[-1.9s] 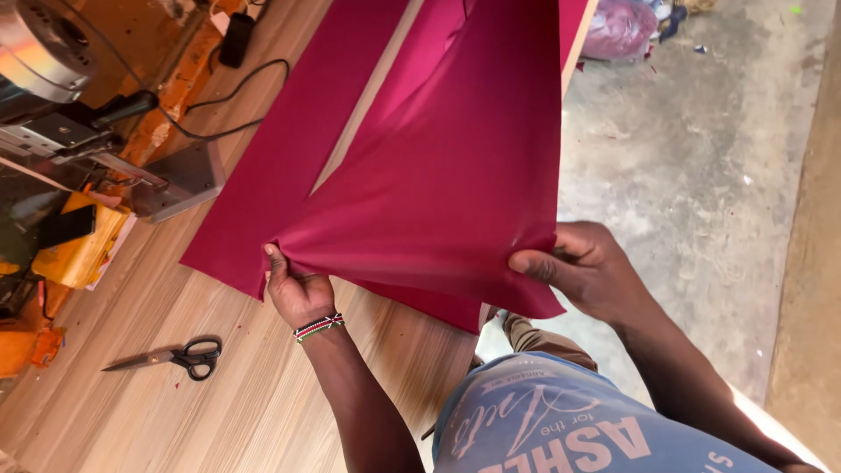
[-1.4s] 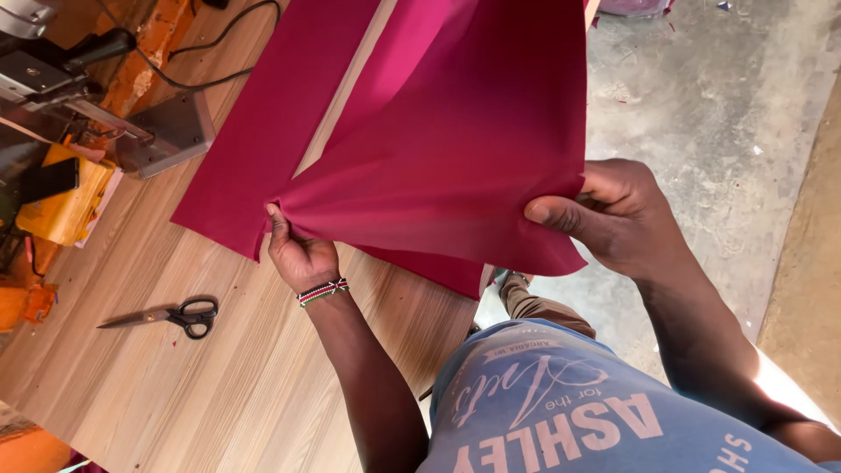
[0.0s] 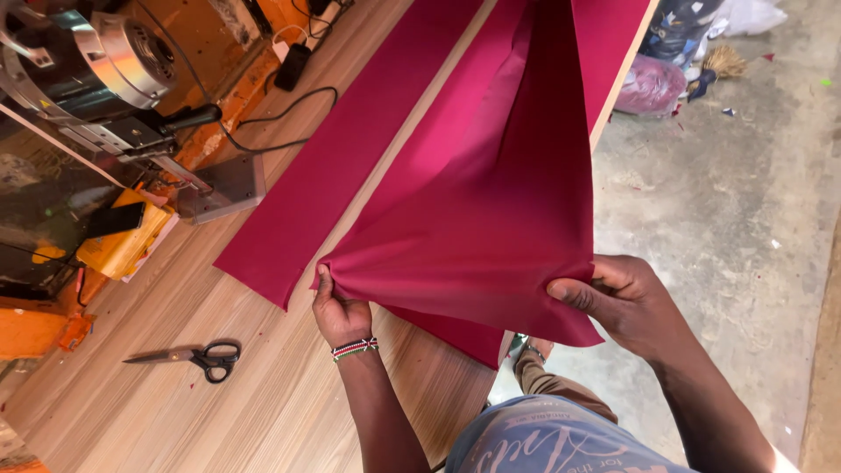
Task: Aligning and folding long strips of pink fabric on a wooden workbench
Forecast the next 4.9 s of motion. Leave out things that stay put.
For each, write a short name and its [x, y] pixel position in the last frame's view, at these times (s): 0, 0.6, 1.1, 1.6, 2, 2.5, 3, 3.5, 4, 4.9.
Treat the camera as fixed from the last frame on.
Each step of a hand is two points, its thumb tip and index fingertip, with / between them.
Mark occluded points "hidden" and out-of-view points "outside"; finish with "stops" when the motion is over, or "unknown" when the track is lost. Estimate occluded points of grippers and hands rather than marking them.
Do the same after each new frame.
pink fabric strip: [506, 177] [498, 182] [491, 187] [476, 194] [475, 185] [506, 157] [511, 149] [489, 149] [484, 167] [471, 183]
left hand: [324, 268]/[321, 265] [327, 270]/[326, 267] [325, 273]/[324, 270] [326, 277]/[324, 275] [320, 277]/[321, 276] [329, 270]/[324, 269] [330, 264]/[323, 271] [344, 253]/[341, 253] [336, 257]/[336, 256] [339, 254]/[337, 263]
right hand: [554, 292]/[546, 295] [548, 297]/[544, 307] [539, 296]/[537, 307] [526, 304]/[537, 317] [529, 308]/[531, 314] [556, 307]/[554, 309] [551, 338]/[550, 347] [543, 338]/[564, 351] [518, 345]/[528, 351] [509, 344]/[522, 350]

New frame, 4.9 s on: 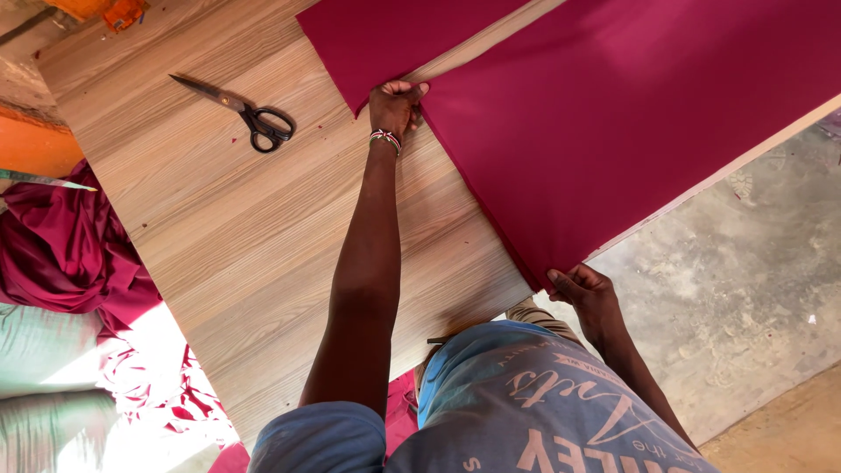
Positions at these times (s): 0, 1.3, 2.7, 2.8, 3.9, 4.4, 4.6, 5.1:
pink fabric strip: [637, 85] [620, 120] [656, 76] [648, 79] [670, 73] [658, 71] stops
left hand: [428, 85]/[420, 95] [424, 88]/[411, 91] [419, 88]/[414, 93] [415, 88]/[411, 96] [521, 157]/[489, 126] [519, 178]/[503, 149] [449, 121]/[440, 104] [364, 100]/[359, 81]
right hand: [552, 276]/[560, 288] [538, 281]/[551, 286] [554, 303]/[543, 299] [547, 285]/[536, 290] [549, 258]/[547, 248] [577, 240]/[570, 242] [577, 237]/[569, 242] [600, 231]/[588, 236]

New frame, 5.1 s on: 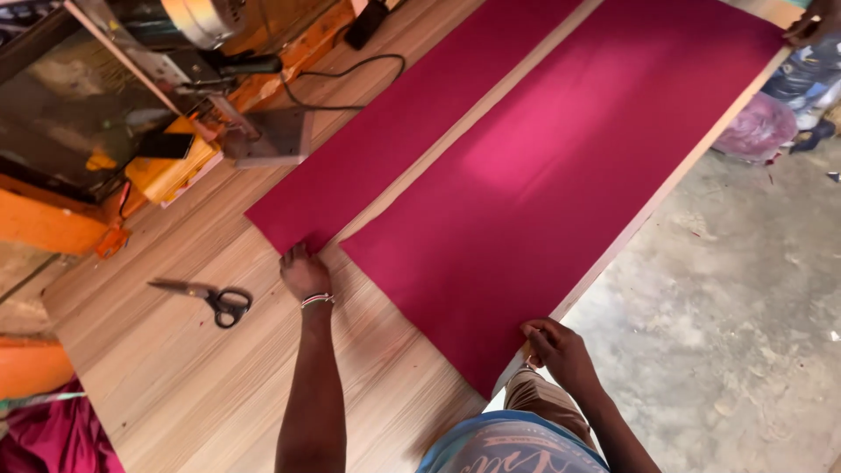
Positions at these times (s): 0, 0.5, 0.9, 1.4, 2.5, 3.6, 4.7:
pink fabric strip: [420, 112] [420, 112] [435, 100] [443, 101] [442, 108] [447, 106] [446, 101]
left hand: [310, 258]/[303, 245] [300, 267]/[304, 261] [297, 262]/[301, 258] [301, 265]/[306, 259] [338, 199]/[340, 199] [359, 214]/[365, 217] [366, 218]/[371, 220]
right hand: [527, 330]/[522, 335] [530, 300]/[522, 302] [544, 276]/[535, 281] [536, 267]/[525, 272] [500, 298]/[492, 295] [511, 309]/[502, 316] [514, 309]/[506, 316]

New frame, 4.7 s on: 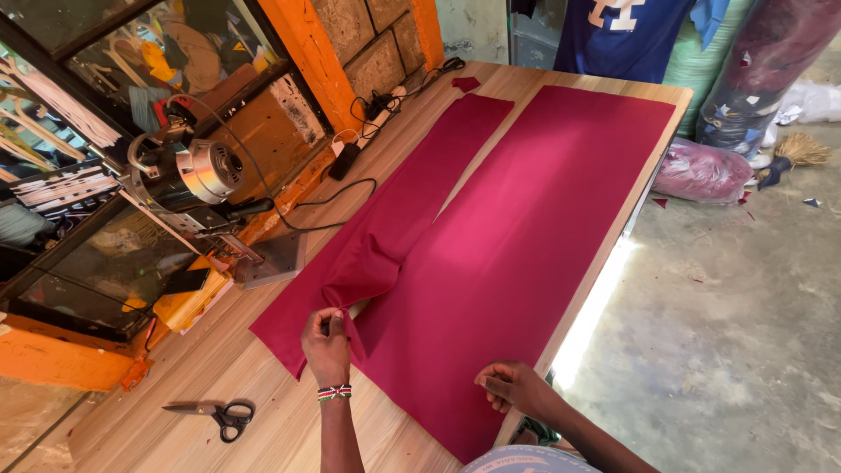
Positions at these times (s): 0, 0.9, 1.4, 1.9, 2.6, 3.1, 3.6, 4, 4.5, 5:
pink fabric strip: [401, 210] [403, 214] [402, 213] [405, 213] [516, 198] [527, 223] [514, 235] [478, 272] [487, 255] [481, 271]
left hand: [335, 315]/[340, 316] [334, 316]/[338, 318] [334, 317]/[338, 319] [330, 313]/[333, 313] [451, 334]/[455, 335] [479, 348]/[482, 348] [451, 348]/[454, 345] [339, 332]/[343, 330] [338, 340]/[342, 337] [348, 341]/[349, 334]
right hand: [482, 378]/[478, 387] [471, 375]/[467, 384] [474, 374]/[472, 384] [468, 376]/[464, 386] [467, 332]/[461, 328] [493, 341]/[487, 341] [499, 364]/[501, 359] [524, 436]/[520, 424] [511, 445]/[507, 438] [503, 450]/[507, 443]

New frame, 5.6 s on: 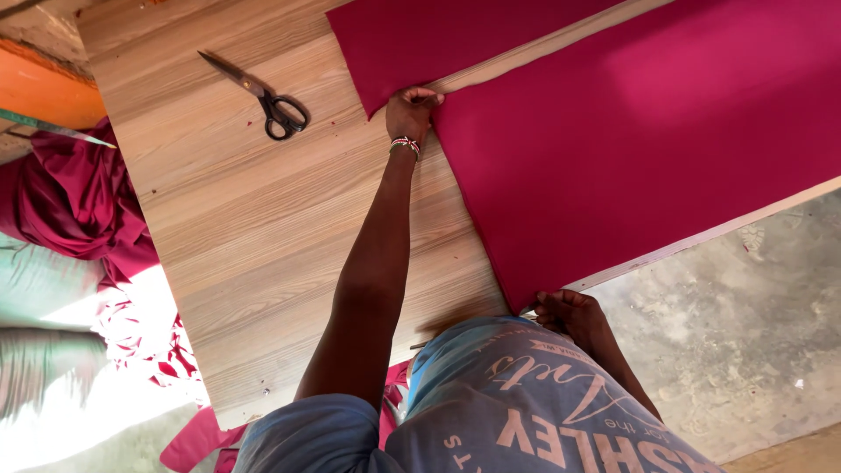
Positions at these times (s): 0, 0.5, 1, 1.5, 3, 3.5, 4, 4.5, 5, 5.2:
pink fabric strip: [650, 125] [625, 145] [617, 156] [616, 159] [693, 129] [701, 116] [700, 117] [692, 122] [669, 122] [655, 113]
left hand: [439, 100]/[438, 99] [444, 99]/[439, 101] [442, 98]/[438, 101] [442, 97]/[438, 101] [438, 97]/[435, 96] [466, 186]/[439, 169] [477, 192]/[451, 173] [486, 199]/[461, 179] [495, 199]/[463, 175] [486, 198]/[453, 178]

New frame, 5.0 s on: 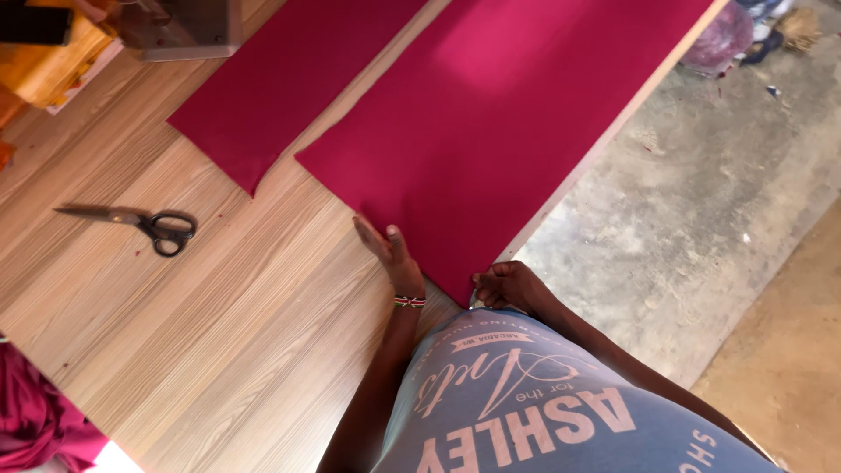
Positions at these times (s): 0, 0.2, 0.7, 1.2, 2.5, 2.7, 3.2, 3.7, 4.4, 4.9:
pink fabric strip: [499, 99] [510, 83] stops
pink fabric strip: [302, 66] [302, 66] [302, 66] [320, 47] outside outside outside outside [764, 232] [711, 184]
left hand: [391, 227]/[356, 218] [384, 230]/[350, 224] [264, 179]/[249, 160] [244, 178]/[256, 169] [214, 118]/[217, 117] [281, 112]/[283, 109] [440, 154]/[441, 151] [517, 212]/[522, 211] [483, 172]/[511, 168] [439, 180]/[420, 165]
right hand: [478, 279]/[479, 285] [474, 295]/[479, 295] [476, 298]/[477, 295] [487, 311]/[476, 302] [505, 271]/[497, 270] [488, 241]/[473, 230] [450, 162]/[457, 173] [563, 226]/[524, 208] [726, 370]/[712, 401] [729, 364]/[699, 377]

